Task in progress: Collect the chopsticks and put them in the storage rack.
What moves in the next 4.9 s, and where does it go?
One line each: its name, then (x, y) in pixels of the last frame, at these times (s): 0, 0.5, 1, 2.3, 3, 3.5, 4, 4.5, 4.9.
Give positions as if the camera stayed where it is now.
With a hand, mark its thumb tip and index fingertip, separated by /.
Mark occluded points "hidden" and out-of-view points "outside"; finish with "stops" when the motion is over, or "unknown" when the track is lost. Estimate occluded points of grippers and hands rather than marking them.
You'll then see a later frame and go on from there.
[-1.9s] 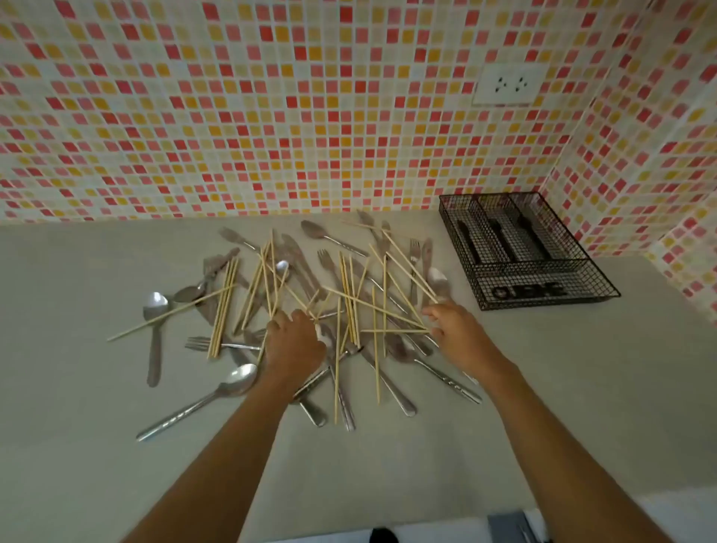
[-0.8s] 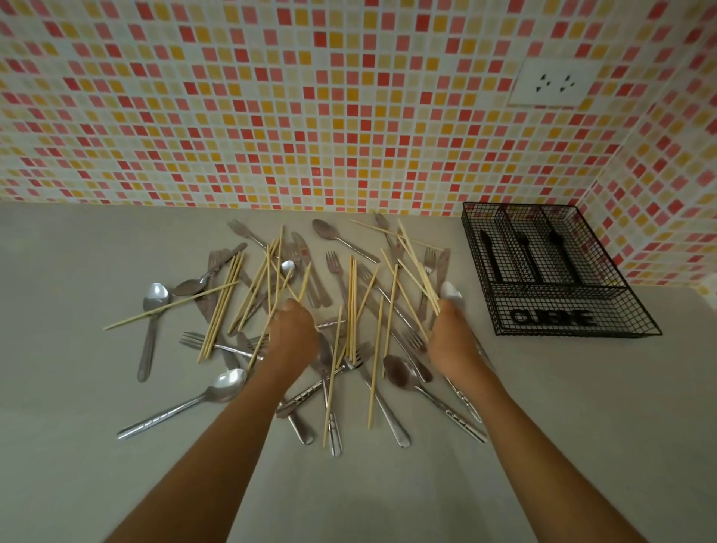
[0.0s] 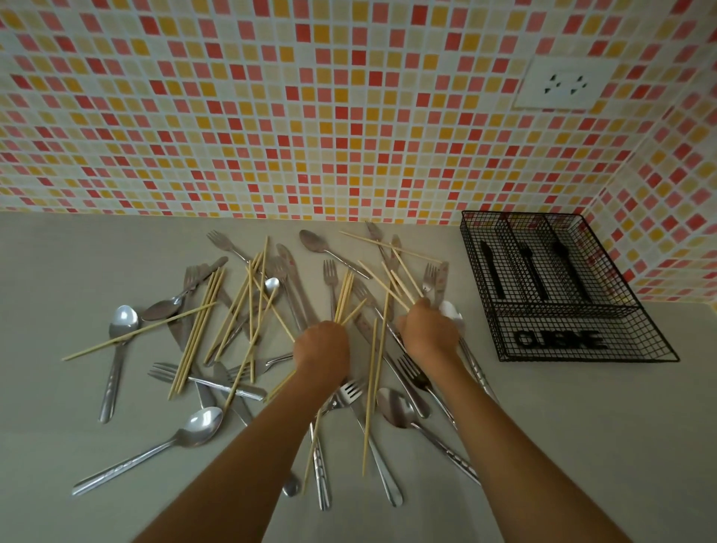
bundle of wooden chopsticks: (337, 319) (340, 317) (367, 327) (312, 310) (309, 289) (310, 295) (320, 321) (319, 343) (328, 318)
left hand: (331, 339)/(329, 336) (342, 320)/(340, 317) (370, 338)/(364, 343) (322, 302)/(332, 302) (311, 268)/(321, 273) (317, 269)/(326, 273) (329, 298)/(341, 299) (332, 322)/(343, 330) (346, 287)/(357, 303)
right hand: (414, 309)/(420, 306) (447, 305)/(451, 301) (436, 315)/(443, 311) (382, 232)/(377, 225) (368, 223)/(361, 214) (358, 184)/(357, 167) (430, 275)/(427, 270) (398, 338)/(400, 343) (383, 310)/(380, 319)

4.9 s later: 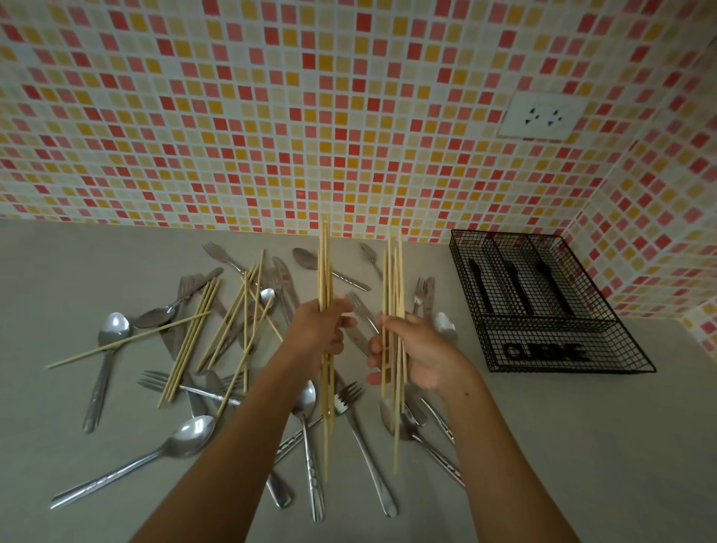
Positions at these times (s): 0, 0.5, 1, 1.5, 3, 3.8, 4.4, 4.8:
bundle of wooden chopsticks: (326, 325) (334, 319) (337, 316) (332, 304) (377, 263) (383, 266) (376, 270) (343, 277)
left hand: (344, 295)/(353, 311) (366, 282)/(365, 312) (357, 295)/(357, 307) (336, 275)/(345, 284) (389, 214)/(377, 221) (395, 183)/(351, 124) (366, 182)/(366, 164) (292, 202)/(302, 191)
right hand: (380, 317)/(376, 326) (402, 292)/(368, 345) (380, 301)/(350, 352) (355, 329)/(352, 352) (400, 313)/(374, 299) (405, 308)/(369, 292) (407, 304)/(376, 293) (420, 292)/(405, 272)

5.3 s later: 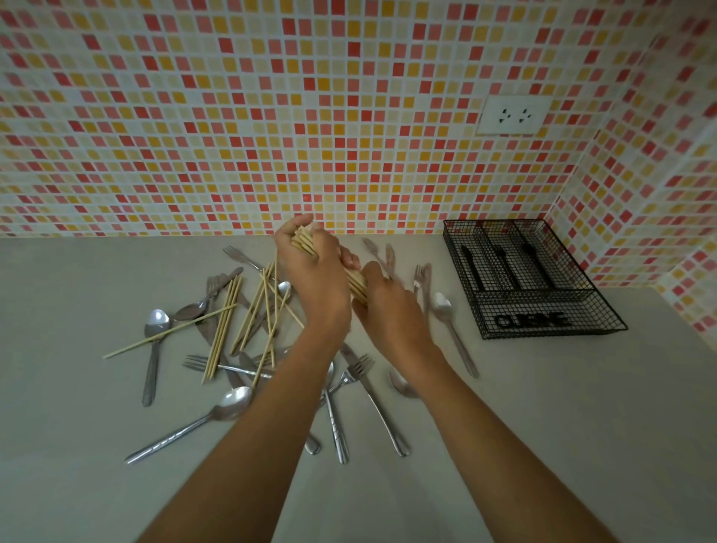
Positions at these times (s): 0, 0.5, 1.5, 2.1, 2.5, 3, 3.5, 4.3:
bundle of wooden chopsticks: (347, 278) (470, 309) (515, 318) (516, 325) (525, 320) (536, 320) stops
left hand: (318, 228)/(312, 216) (406, 274)/(422, 274) (506, 336)/(496, 300) (506, 332)/(499, 300) (506, 330)/(478, 294) (343, 312)/(344, 301) (181, 343)/(185, 319) (191, 316)/(198, 310)
right hand: (358, 294)/(367, 276) (472, 319)/(478, 301) (527, 328)/(533, 311) (535, 330)/(530, 303) (538, 305)/(540, 298) (400, 326)/(394, 325) (296, 314)/(295, 306) (308, 320)/(314, 309)

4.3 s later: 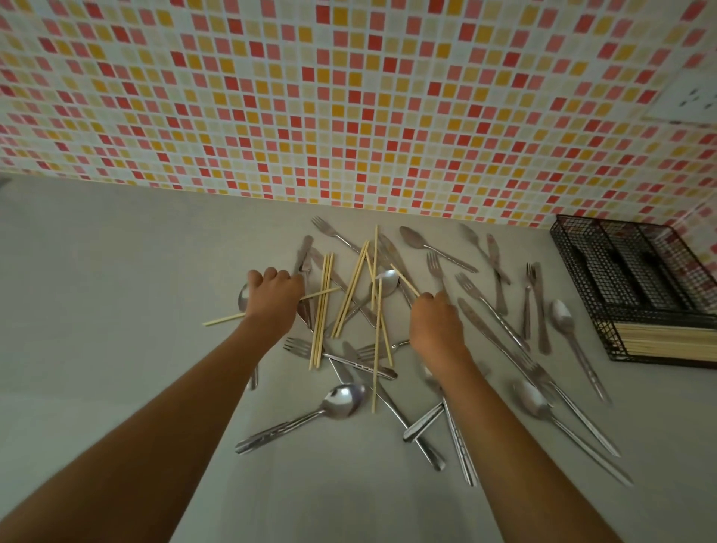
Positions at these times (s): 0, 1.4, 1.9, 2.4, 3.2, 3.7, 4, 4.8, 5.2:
bundle of wooden chopsticks: (322, 311) (322, 305) (330, 297) (325, 272) (375, 279) (394, 283) (392, 272) (430, 214) (452, 250)
left hand: (289, 293)/(295, 287) (335, 271)/(309, 260) (342, 281)/(320, 271) (326, 270)/(327, 259) (381, 258)/(392, 258) (408, 250)/(414, 266) (395, 245)/(409, 258) (445, 197)/(449, 205) (475, 208)/(472, 206)
right hand: (424, 315)/(427, 302) (393, 284)/(388, 285) (389, 269)/(396, 274) (399, 253)/(391, 255) (419, 272)/(404, 274) (420, 288)/(425, 299) (421, 297)/(418, 302) (469, 298)/(440, 279) (476, 302)/(456, 283)

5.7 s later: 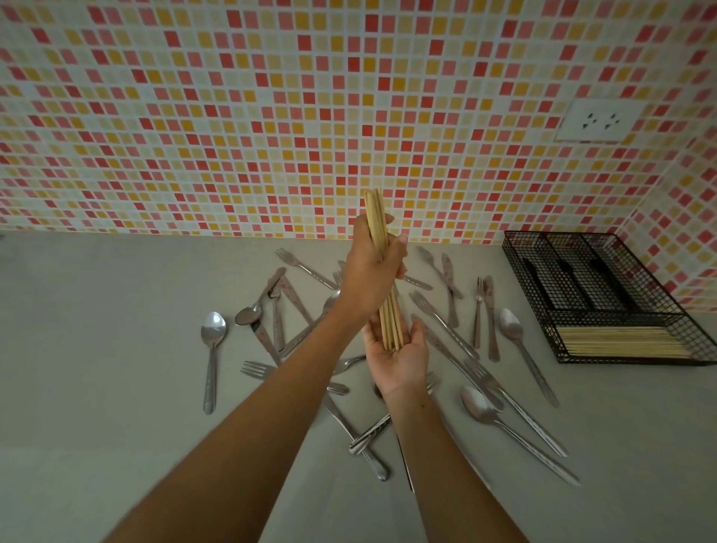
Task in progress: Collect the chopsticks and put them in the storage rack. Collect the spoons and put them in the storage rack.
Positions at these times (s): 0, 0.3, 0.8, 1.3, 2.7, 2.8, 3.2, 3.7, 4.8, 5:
bundle of wooden chopsticks: (383, 269) (385, 273) (377, 277) (335, 269) (576, 339) (575, 339) (569, 339) (572, 339) (592, 337) (592, 337)
metal spoon: (511, 431) (511, 431) (511, 431) (511, 431) (511, 431) (511, 431) (511, 431) (511, 431) (505, 440) (496, 445)
left hand: (399, 234)/(391, 218) (394, 212)/(376, 188) (377, 195)/(370, 197) (304, 207)/(319, 231) (603, 367)/(576, 323) (599, 364)/(576, 321) (599, 356)/(577, 315) (598, 356)/(573, 317) (491, 427)/(476, 423) (492, 426)/(480, 425)
right hand: (413, 313)/(383, 299) (409, 315)/(379, 302) (407, 314)/(374, 301) (377, 319)/(367, 286) (621, 343)/(627, 332) (617, 345)/(624, 331) (617, 353)/(620, 331) (625, 346)/(618, 320) (549, 374)/(544, 362) (545, 380)/(546, 366)

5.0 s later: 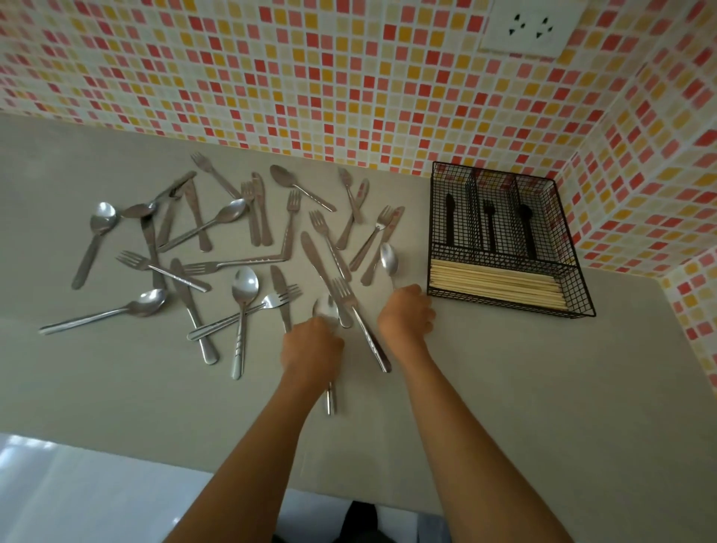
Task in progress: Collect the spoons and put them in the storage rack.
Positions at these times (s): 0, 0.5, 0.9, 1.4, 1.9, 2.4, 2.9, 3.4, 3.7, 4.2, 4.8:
metal spoon: (328, 353) (234, 310) (226, 296) (131, 254) (82, 294) (38, 270) (27, 219) (59, 215) (67, 220) (99, 172) (182, 190)
metal spoon: (394, 286) (360, 262) (335, 251) (259, 236) (226, 226) (207, 192) (181, 184) (173, 198) (168, 185) (251, 163) (324, 195)
metal spoon: (242, 317) (242, 317) (236, 310) (152, 263) (106, 302) (69, 281) (57, 232) (82, 226) (89, 231) (120, 181) (197, 201)
metal spoon: (114, 311) (114, 311) (114, 311) (114, 311) (116, 314) (80, 280) (53, 234) (84, 226) (91, 231) (119, 182) (196, 200)
metal spoon: (95, 238) (95, 238) (95, 238) (95, 238) (95, 238) (95, 238) (95, 238) (86, 224) (92, 229) (119, 179) (198, 199)
metal spoon: (208, 224) (208, 224) (208, 224) (208, 224) (204, 226) (198, 195) (172, 184) (165, 198) (160, 184) (243, 163) (318, 195)
metal spoon: (157, 199) (157, 199) (157, 199) (157, 199) (157, 199) (157, 199) (157, 199) (161, 203) (151, 194) (241, 164) (316, 196)
left hand: (327, 336)/(322, 335) (244, 302)/(233, 308) (236, 294)/(231, 298) (151, 267)/(148, 263) (103, 323)/(105, 297) (80, 292)/(58, 292) (64, 234)/(53, 244) (87, 228)/(76, 236) (81, 240)/(79, 247) (126, 175)/(137, 194) (208, 187)/(220, 196)
right hand: (402, 306)/(414, 295) (362, 269)/(360, 267) (336, 253)/(335, 254) (241, 227)/(253, 239) (197, 213)/(215, 229) (192, 192)/(204, 184) (172, 189)/(164, 190) (174, 191)/(162, 195) (161, 183)/(159, 185) (245, 165)/(245, 170) (315, 194)/(318, 194)

